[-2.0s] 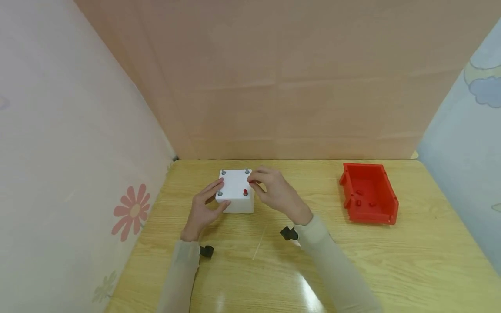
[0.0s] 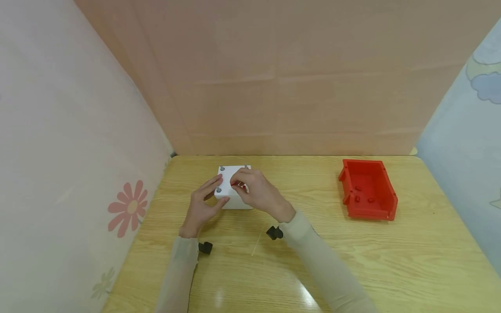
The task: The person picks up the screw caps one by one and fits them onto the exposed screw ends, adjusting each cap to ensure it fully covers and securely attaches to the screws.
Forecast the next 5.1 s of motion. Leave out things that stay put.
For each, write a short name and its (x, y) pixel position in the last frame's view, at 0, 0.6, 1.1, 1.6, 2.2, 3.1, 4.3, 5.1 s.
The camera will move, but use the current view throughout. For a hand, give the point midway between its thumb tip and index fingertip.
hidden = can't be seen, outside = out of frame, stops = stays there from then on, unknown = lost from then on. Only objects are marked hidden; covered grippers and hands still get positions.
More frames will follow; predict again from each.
small red screw cap: (233, 184) (228, 184) (227, 185) (224, 185) (222, 184) (220, 184) stops
right hand: (235, 188) (230, 189) (228, 189) (226, 189) (223, 188) (221, 187) (218, 187) (218, 185)

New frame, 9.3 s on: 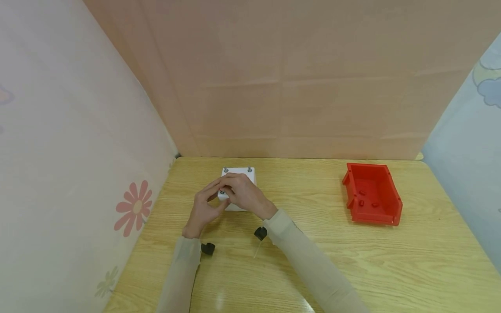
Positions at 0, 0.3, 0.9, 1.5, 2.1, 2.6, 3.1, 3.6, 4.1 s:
right hand: (221, 189) (221, 188) (221, 188) (220, 189) (220, 190) (223, 190) (230, 186) (243, 185) (249, 182)

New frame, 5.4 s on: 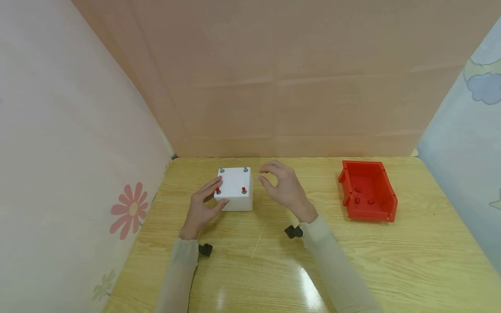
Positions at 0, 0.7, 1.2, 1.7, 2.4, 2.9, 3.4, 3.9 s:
right hand: (262, 177) (274, 177) (287, 176) (302, 174) (320, 174) (338, 175) (352, 176) (359, 179)

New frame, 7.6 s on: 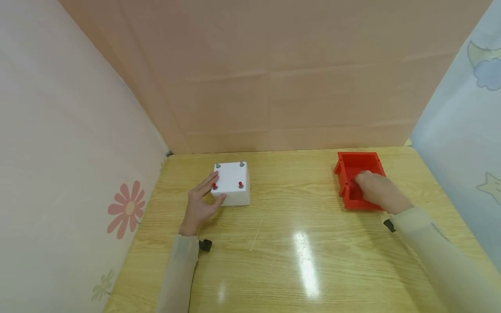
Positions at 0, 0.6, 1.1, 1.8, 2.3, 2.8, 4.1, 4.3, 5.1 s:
small red screw cap: hidden hidden hidden hidden hidden (359, 177) (352, 170) (349, 169) (339, 164)
right hand: (369, 191) (369, 191) (368, 190) (368, 189) (372, 187) (368, 181) (358, 173) (357, 173) (347, 168)

